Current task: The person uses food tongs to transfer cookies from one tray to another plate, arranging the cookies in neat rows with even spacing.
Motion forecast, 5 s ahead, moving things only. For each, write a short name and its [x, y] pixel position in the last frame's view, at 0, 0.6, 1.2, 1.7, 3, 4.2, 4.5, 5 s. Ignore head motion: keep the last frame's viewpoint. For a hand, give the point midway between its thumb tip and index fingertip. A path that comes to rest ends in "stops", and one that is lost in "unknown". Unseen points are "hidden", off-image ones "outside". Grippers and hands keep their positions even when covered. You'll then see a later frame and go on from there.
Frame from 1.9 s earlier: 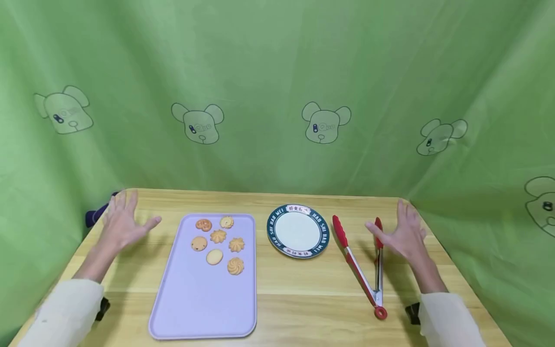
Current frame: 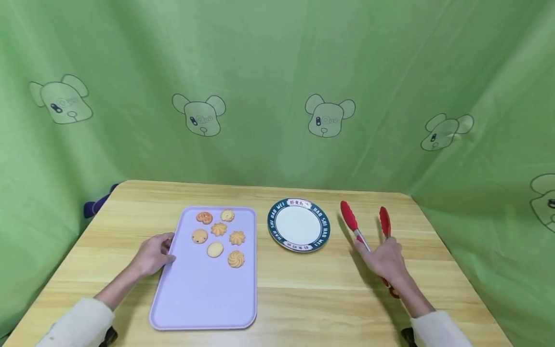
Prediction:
red-tipped metal tongs: [375, 246] [358, 221] [308, 222] [282, 235] [269, 242] [315, 222] [318, 223] [320, 222]
flower-shaped cookie: [238, 238] [238, 238] [238, 238] [238, 238] [237, 236] [284, 210] [290, 211] [291, 212]
right hand: [382, 242] [366, 224] [317, 225] [290, 233] [282, 244] [327, 220] stops

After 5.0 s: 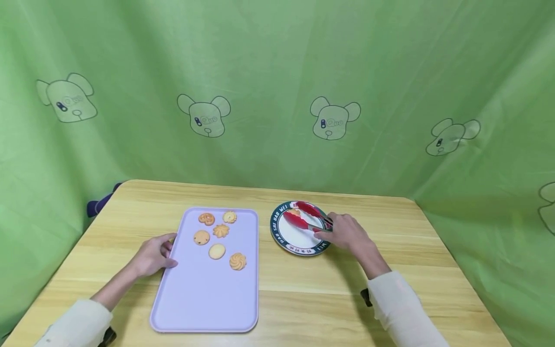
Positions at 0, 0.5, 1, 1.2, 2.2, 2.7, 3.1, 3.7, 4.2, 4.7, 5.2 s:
red-tipped metal tongs: [323, 226] [305, 235] [287, 259] [282, 264] [280, 261] [306, 240] [329, 229] [340, 229] [341, 230] [326, 225] [284, 242]
round swirl cookie: [238, 261] [238, 261] [238, 261] [238, 261] [239, 254] [269, 229] [296, 212] [309, 215] stops
right hand: [334, 225] [315, 234] [298, 259] [292, 264] [291, 264] [317, 242] [339, 231] [352, 230] [352, 232] [335, 226] [294, 245]

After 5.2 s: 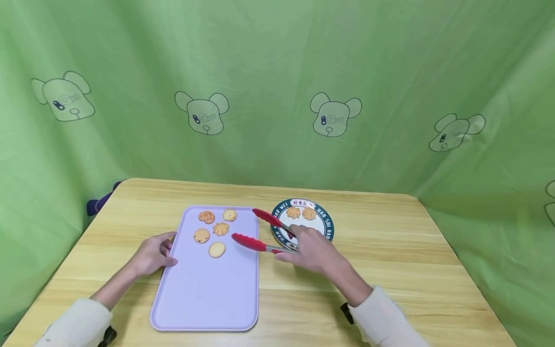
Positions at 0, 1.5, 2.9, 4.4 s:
red-tipped metal tongs: [284, 241] [252, 257] [320, 240] [271, 238]
pale oval cookie: [217, 250] [217, 249] [285, 223] [286, 225]
right hand: [295, 244] [266, 260] [330, 240] [284, 243]

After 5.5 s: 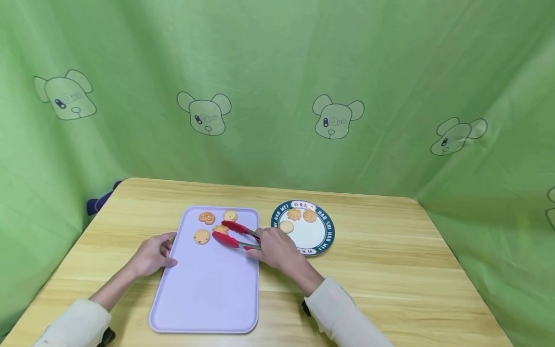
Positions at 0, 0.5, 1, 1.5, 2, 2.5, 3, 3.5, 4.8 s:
red-tipped metal tongs: [251, 240] [259, 240] [290, 239] [325, 238] [336, 244] [338, 245] [337, 244] [300, 235] [234, 246]
flower-shaped cookie: [221, 230] [226, 227] [252, 223] [289, 218] [302, 225] stops
right hand: [266, 245] [274, 246] [300, 242] [335, 239] [347, 249] [349, 251] [348, 250] [311, 237] [249, 251]

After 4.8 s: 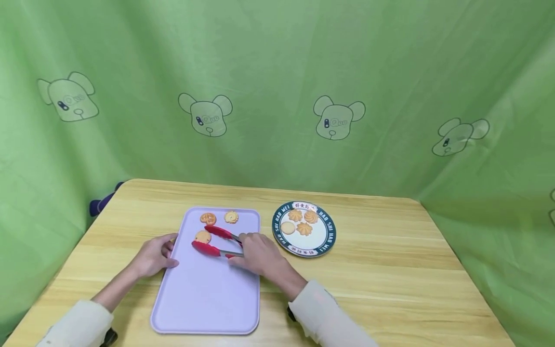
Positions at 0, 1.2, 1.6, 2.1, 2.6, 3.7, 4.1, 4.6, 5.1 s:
red-tipped metal tongs: [235, 247] [272, 243] [310, 240] [344, 242] [356, 248] [329, 237] [289, 236] [262, 236] [258, 235]
round chocolate-chip cookie: [203, 238] [236, 229] [275, 221] [308, 220] [319, 229] stops
right hand: [250, 251] [286, 248] [321, 242] [353, 247] [367, 254] [340, 238] [301, 236] [276, 242] [269, 239]

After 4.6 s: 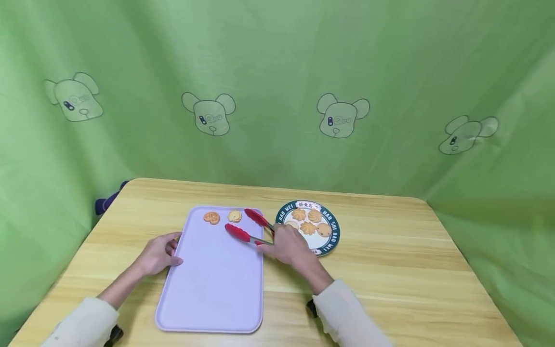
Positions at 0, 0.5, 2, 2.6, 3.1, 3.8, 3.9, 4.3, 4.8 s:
red-tipped metal tongs: [265, 235] [261, 235] [306, 245] [339, 255] [343, 256] [327, 246] [319, 243] [280, 240] [250, 235]
pale speckled cookie: [235, 216] [235, 216] [265, 224] [299, 234] stops
right hand: [279, 242] [272, 239] [315, 247] [349, 255] [353, 261] [337, 246] [332, 242] [292, 244] [264, 240]

